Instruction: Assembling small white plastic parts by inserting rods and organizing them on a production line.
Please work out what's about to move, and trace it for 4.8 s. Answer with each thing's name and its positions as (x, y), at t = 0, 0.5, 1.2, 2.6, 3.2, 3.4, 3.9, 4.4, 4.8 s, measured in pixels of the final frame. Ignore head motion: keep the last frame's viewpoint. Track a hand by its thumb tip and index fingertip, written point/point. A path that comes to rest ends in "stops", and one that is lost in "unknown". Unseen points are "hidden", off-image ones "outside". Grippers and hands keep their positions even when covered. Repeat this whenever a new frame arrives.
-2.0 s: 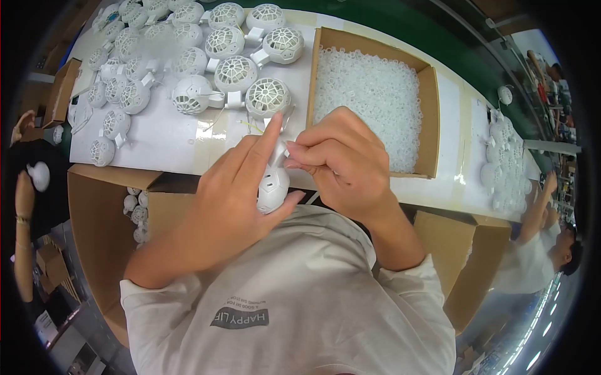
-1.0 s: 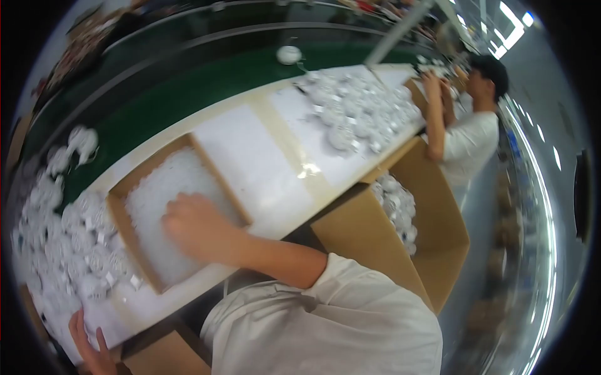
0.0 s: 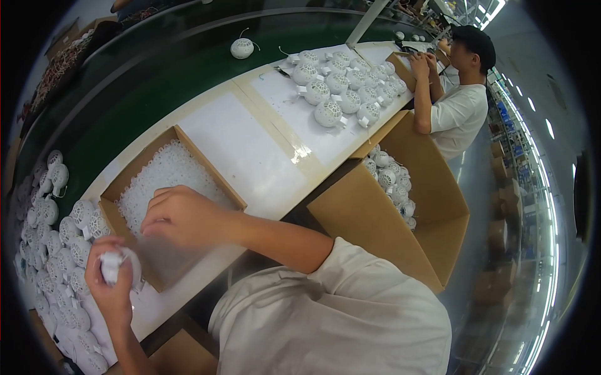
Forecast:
white lattice ball fan head: (122, 268) (139, 241) (135, 270) (152, 308) (160, 324) (170, 337) (169, 329) (164, 321) (166, 317)
small translucent plastic ring: hidden hidden (161, 216) (151, 285) (149, 300) (155, 309) (157, 307) (168, 301) (171, 301)
left hand: (123, 261)/(116, 254) (148, 220)/(140, 219) (141, 254)/(133, 239) (150, 296)/(129, 260) (145, 307)/(137, 275) (146, 309)/(169, 287) (157, 311)/(156, 279) (168, 317)/(134, 284) (174, 315)/(142, 282)
right hand: (154, 231)/(151, 231) (159, 219)/(155, 217) (170, 220)/(164, 215) (159, 289)/(127, 246) (161, 300)/(125, 263) (165, 300)/(126, 285) (159, 298)/(132, 283) (176, 306)/(169, 302) (176, 303)/(170, 300)

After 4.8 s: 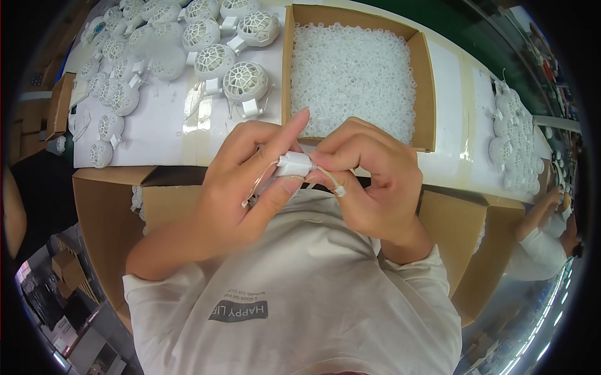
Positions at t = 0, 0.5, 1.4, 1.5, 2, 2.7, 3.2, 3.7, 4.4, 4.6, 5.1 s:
white lattice ball fan head: (285, 174) (237, 147) (239, 142) (234, 154) (229, 149) (223, 154) (236, 152) (241, 165) (249, 160) (222, 180) hidden
small translucent plastic ring: hidden hidden hidden hidden (291, 123) (259, 131) (256, 133) (255, 145) hidden hidden hidden
left hand: (293, 180)/(303, 115) (205, 127)/(250, 86) (205, 116)/(244, 75) (202, 125)/(241, 81) (220, 122)/(239, 109) (216, 130)/(225, 121) (261, 152)/(243, 111) (285, 204)/(261, 105) (281, 176)/(251, 98) (247, 188)/(233, 115) (111, 219)/(98, 196)
right hand: (312, 171)/(318, 163) (340, 93)/(342, 86) (335, 95)/(335, 88) (337, 94)/(337, 85) (297, 129)/(291, 114) (255, 148)/(261, 117) (274, 138)/(260, 115) (267, 148)/(278, 84) (274, 149)/(241, 99) (284, 142)/(272, 86) (347, 95)/(350, 90)

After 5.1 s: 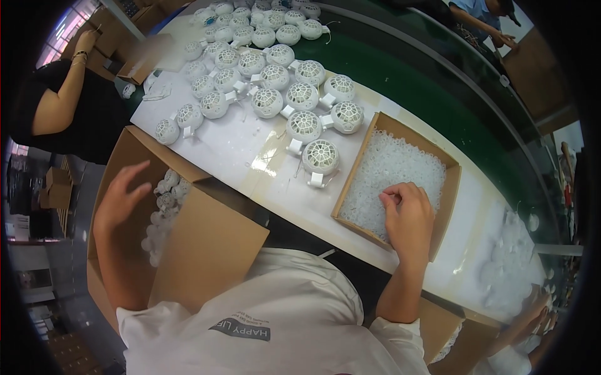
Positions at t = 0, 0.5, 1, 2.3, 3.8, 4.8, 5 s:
white lattice ball fan head: (167, 131) (170, 116) (220, 152) (367, 186) (353, 260) (332, 205) (347, 212)
small translucent plastic ring: hidden hidden hidden (412, 201) (385, 231) hidden hidden
left hand: (146, 189)/(146, 161) (177, 123)/(173, 104) (207, 121)/(230, 111) (393, 198)/(391, 190) (382, 203)/(404, 211) (340, 177)/(353, 169) (346, 187)/(356, 177)
right hand: (387, 198)/(391, 195) (389, 201)/(392, 198) (396, 203)/(396, 195) (417, 206)/(421, 196) (381, 231)/(388, 226) (384, 200)/(388, 197) (385, 202)/(386, 198)

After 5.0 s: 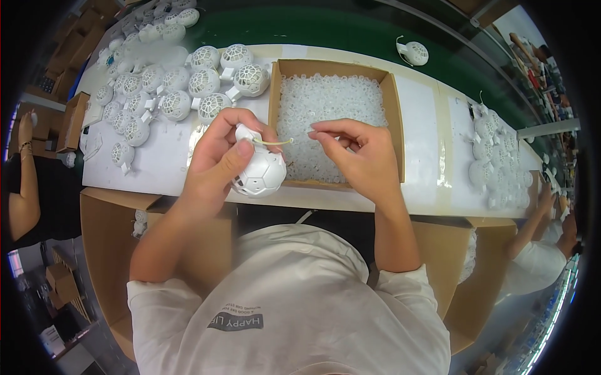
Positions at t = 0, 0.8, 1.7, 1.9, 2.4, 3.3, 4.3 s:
white lattice ball fan head: (259, 170) (274, 184) (292, 198) (296, 188) (279, 183) (224, 153) hidden
left hand: (245, 146)/(262, 131) (256, 162)/(273, 143) (297, 161)/(301, 120) (296, 161)/(296, 116) (312, 229)/(263, 119) (258, 173)/(243, 105) (170, 2)/outside
right hand: (321, 143)/(320, 138) (308, 166)/(304, 149) (307, 166)/(311, 160) (311, 168)/(312, 156) (283, 197)/(283, 159) (244, 155)/(223, 123) outside

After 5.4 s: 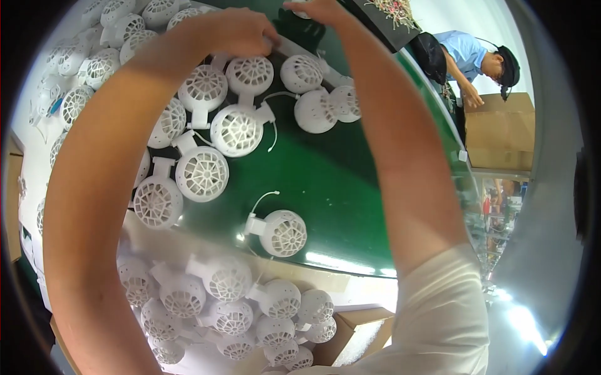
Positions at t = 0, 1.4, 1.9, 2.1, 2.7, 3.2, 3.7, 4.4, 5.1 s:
white lattice ball fan head: (174, 374) (174, 374) (174, 374) (174, 374) (158, 343) (148, 318) outside outside (343, 371)
left hand: (263, 52)/(269, 42) outside outside outside (197, 356)/(198, 346) (163, 335)/(148, 322) outside outside/(383, 362) outside/(372, 367)
right hand: (288, 1)/outside outside outside (311, 9)/(316, 9) (366, 194)/(355, 164) (373, 336)/(374, 330) (359, 335)/(361, 332) (390, 355)/(393, 350) (481, 226)/(479, 208)

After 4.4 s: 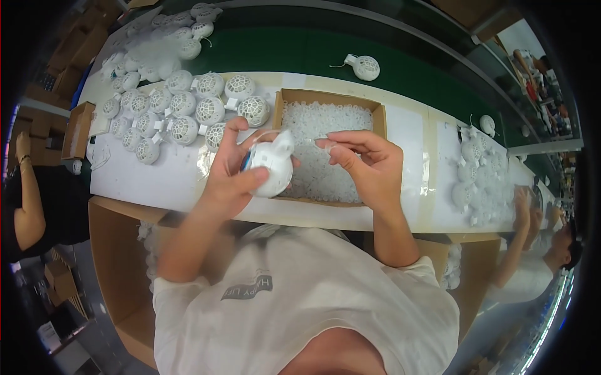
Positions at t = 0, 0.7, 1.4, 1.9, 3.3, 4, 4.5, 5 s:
white lattice ball fan head: (269, 169) (215, 141) (221, 194) (245, 199) (271, 234) (233, 203) (229, 200) (236, 214)
left hand: (254, 166)/(268, 119) (220, 131)/(218, 98) (241, 173)/(244, 165) (257, 169)/(259, 136) (264, 182)/(291, 171) (209, 178)/(240, 163) (218, 169)/(248, 159) (226, 187)/(243, 168)
right hand: (330, 150)/(327, 134) outside (270, 151)/(261, 141) (265, 175)/(261, 164) (293, 193)/(284, 187) (331, 158)/(332, 154) (335, 155)/(332, 146) (276, 192)/(272, 178)

